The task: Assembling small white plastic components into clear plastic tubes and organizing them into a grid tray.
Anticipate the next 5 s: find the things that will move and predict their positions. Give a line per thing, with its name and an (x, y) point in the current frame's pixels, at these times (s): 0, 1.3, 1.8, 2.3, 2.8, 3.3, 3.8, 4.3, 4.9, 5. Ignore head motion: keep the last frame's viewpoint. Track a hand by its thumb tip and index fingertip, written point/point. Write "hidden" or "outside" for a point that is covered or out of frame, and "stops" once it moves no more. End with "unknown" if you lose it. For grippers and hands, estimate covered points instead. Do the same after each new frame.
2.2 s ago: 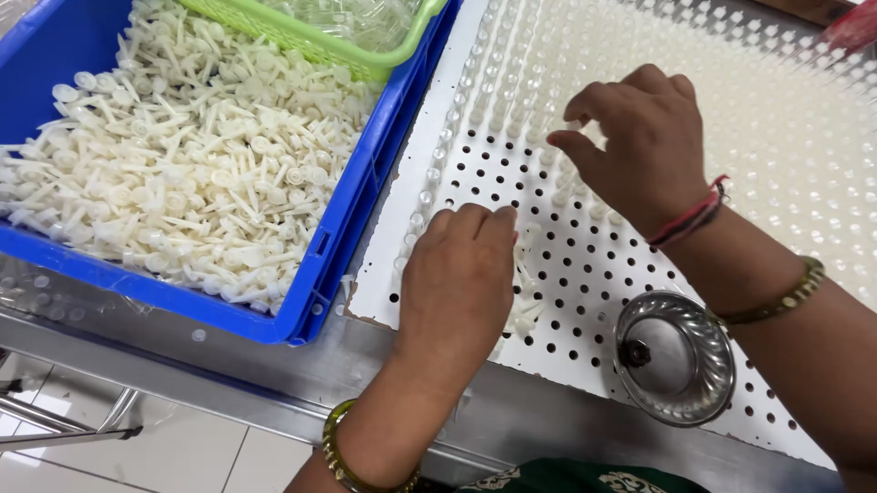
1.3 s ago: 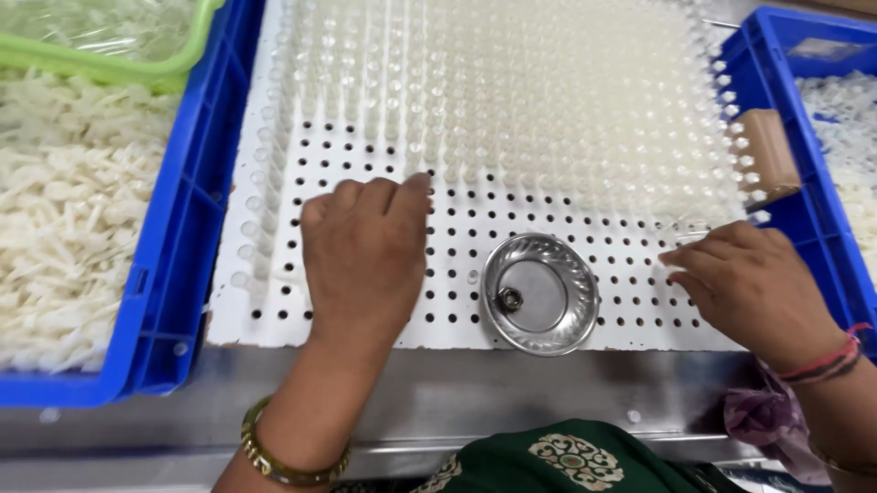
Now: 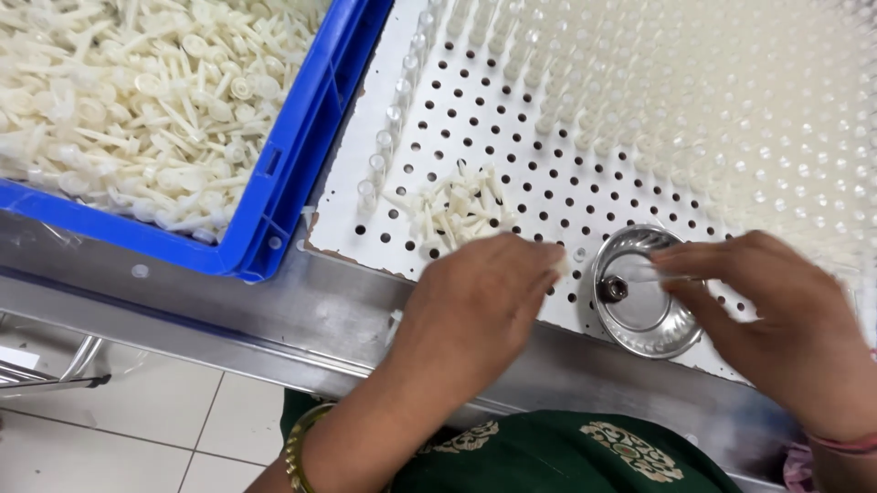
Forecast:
clear plastic tube: (647, 273) (501, 70) hidden hidden hidden hidden hidden hidden hidden hidden
clear plastic tube: hidden hidden (813, 298) (791, 305) (650, 275) (674, 271) (648, 273) hidden hidden hidden
white plastic nozzle: hidden hidden hidden (563, 188) (564, 261) (583, 275) (615, 279) hidden hidden hidden
left hand: (557, 278)/(556, 263) (458, 150)/(468, 118) (497, 215)/(497, 220) (539, 208)/(546, 195) (558, 276)/(555, 258) (574, 284)/(568, 273) (592, 300)/(603, 278) (481, 165)/(481, 122) (480, 177)/(483, 178) (494, 174)/(495, 173)
right hand: (673, 292)/(665, 259) (501, 79)/(518, 60) (833, 303)/(829, 289) (794, 317)/(796, 281) (668, 293)/(669, 263) (678, 288)/(696, 265) (692, 275)/(665, 254) (585, 106)/(593, 79) (719, 150)/(725, 129) (801, 243)/(811, 232)

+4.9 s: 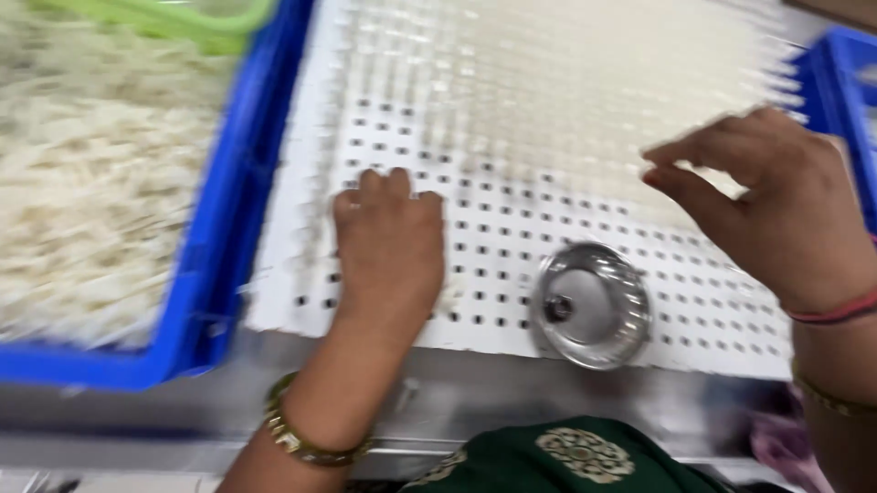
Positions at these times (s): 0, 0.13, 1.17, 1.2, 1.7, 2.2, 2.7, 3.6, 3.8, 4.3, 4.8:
clear plastic tube: hidden hidden (611, 301) (611, 301) (627, 296) (578, 287) (559, 282) (365, 76) hidden hidden hidden
white plastic nozzle: hidden hidden (514, 331) (514, 332) (556, 343) (540, 317) (524, 317) hidden hidden hidden hidden
clear plastic tube: hidden hidden hidden hidden hidden hidden hidden hidden hidden (770, 285) (714, 307)
left hand: (423, 224)/(427, 223) (436, 219)/(436, 219) (523, 348)/(520, 308) (518, 349)/(517, 307) (542, 363)/(542, 345) (508, 350)/(524, 315) (501, 347)/(508, 318) (334, 257)/(325, 221) (403, 277)/(412, 264) (453, 236)/(463, 219) (516, 300)/(512, 254)
right hand: (646, 175)/(648, 154) (740, 244)/(748, 231) (622, 316)/(623, 286) (624, 316)/(627, 286) (641, 310)/(639, 289) (615, 277)/(584, 272) (594, 262)/(561, 265) (361, 86)/(377, 66) (441, 113)/(442, 91) (781, 294)/(787, 282) (742, 316)/(733, 288)

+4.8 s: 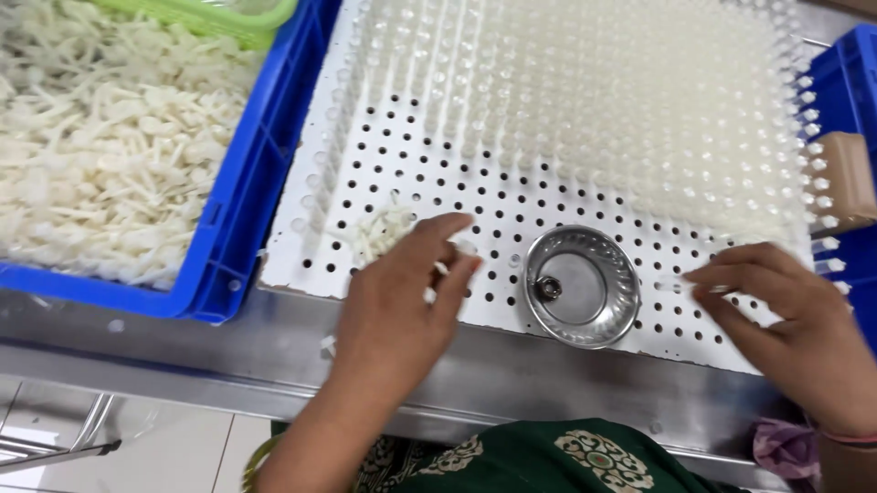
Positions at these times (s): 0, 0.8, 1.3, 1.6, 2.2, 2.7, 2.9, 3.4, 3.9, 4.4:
clear plastic tube: (680, 286) (558, 291) (587, 299) (570, 288) (492, 229) (381, 78) hidden hidden hidden hidden
white plastic nozzle: (463, 251) (457, 292) (531, 316) (513, 304) (435, 239) hidden hidden hidden hidden hidden
clear plastic tube: hidden hidden hidden hidden hidden hidden hidden (727, 248) (704, 249) (614, 286)
white plastic nozzle: hidden hidden hidden hidden hidden hidden hidden hidden (454, 295) (501, 327)
left hand: (468, 259)/(466, 218) (461, 303)/(447, 286) (520, 330)/(526, 324) (501, 328)/(505, 306) (421, 271)/(426, 241) (326, 204)/(317, 168) (356, 228)/(367, 219) (395, 237)/(400, 231) (454, 267)/(447, 254) (506, 346)/(517, 297)
right hand: (706, 295)/(698, 267) (576, 303)/(566, 287) (617, 303)/(604, 276) (608, 282)/(590, 261) (523, 208)/(506, 204) (375, 85)/(389, 68) (432, 96)/(434, 75) (731, 257)/(733, 243) (701, 258)/(705, 235) (631, 306)/(620, 283)

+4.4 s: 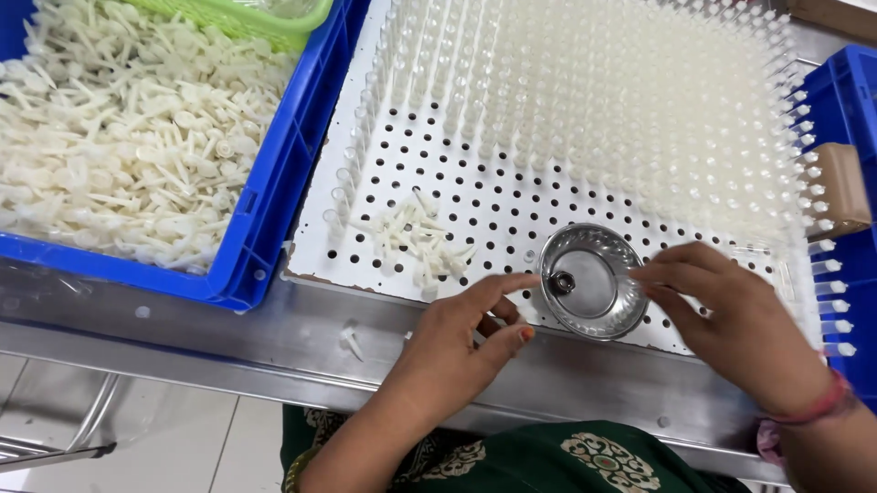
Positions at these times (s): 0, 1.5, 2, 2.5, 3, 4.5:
clear plastic tube: (630, 278) (575, 276) (551, 265) (526, 235) (461, 74) hidden
white plastic nozzle: (523, 312) (528, 286) (504, 263) (479, 240) hidden hidden
left hand: (529, 330)/(539, 285) (520, 300)/(520, 279) (484, 285)/(494, 255) (464, 259)/(472, 230) (378, 194)/(366, 150) (504, 245)/(488, 229)
right hand: (647, 297)/(636, 275) (614, 264)/(594, 254) (584, 236)/(566, 237) (558, 217)/(538, 219) (451, 87)/(464, 69) (763, 260)/(737, 229)

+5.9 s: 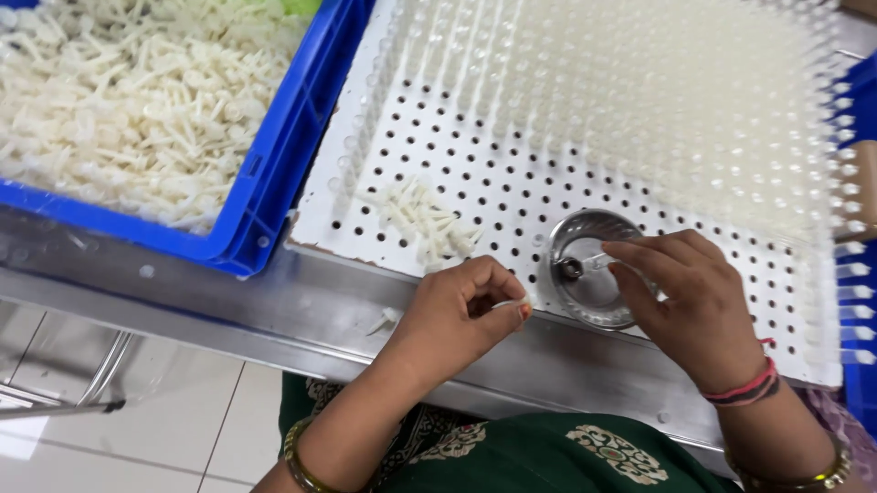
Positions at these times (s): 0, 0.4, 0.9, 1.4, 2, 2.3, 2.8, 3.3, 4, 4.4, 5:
clear plastic tube: (598, 260) (590, 264) (603, 285) (577, 272) (463, 68) (450, 70) (407, 68) hidden hidden hidden hidden
white plastic nozzle: (521, 301) (516, 296) (552, 299) (530, 275) hidden hidden hidden hidden hidden hidden hidden
clear plastic tube: hidden hidden hidden hidden hidden hidden hidden hidden (776, 266) (742, 272) (648, 257)
white plastic nozzle: hidden hidden hidden hidden hidden hidden hidden hidden (490, 277) (520, 304) (532, 301)
left hand: (525, 314)/(517, 306) (517, 307)/(514, 291) (539, 305)/(549, 300) (505, 293)/(523, 270) (399, 203)/(391, 164) (388, 200)/(397, 165) (414, 209)/(417, 203) (404, 201)/(412, 194) (487, 279)/(492, 258) (524, 316)/(532, 300) (534, 322)/(524, 290)
right hand: (617, 270)/(610, 246) (608, 276)/(601, 251) (647, 286)/(625, 268) (613, 269)/(585, 258) (452, 74)/(463, 62) (447, 73)/(461, 68) (410, 64)/(424, 65) (762, 115)/(775, 91) (775, 286)/(776, 245) (737, 285)/(749, 273) (653, 270)/(661, 243)

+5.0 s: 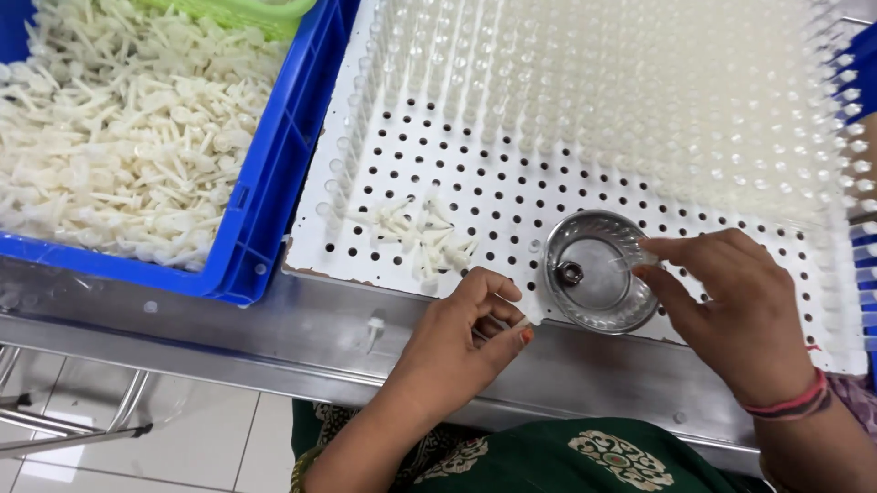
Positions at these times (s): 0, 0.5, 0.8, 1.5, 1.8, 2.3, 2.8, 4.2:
clear plastic tube: (641, 256) (591, 268) (579, 267) (601, 275) (573, 259) (421, 78) hidden hidden
white plastic nozzle: (525, 310) (518, 317) (504, 311) (552, 294) (516, 269) hidden hidden hidden
left hand: (527, 330)/(516, 298) (514, 330)/(509, 316) (505, 321)/(508, 299) (540, 307)/(547, 294) (498, 293)/(510, 269) (365, 211)/(358, 182) (427, 237)/(430, 230) (529, 298)/(526, 285)
right hand: (647, 269)/(653, 242) (611, 274)/(609, 251) (599, 277)/(597, 253) (636, 274)/(615, 253) (604, 251)/(582, 237) (409, 89)/(417, 68) (642, 140)/(646, 123) (635, 272)/(633, 243)

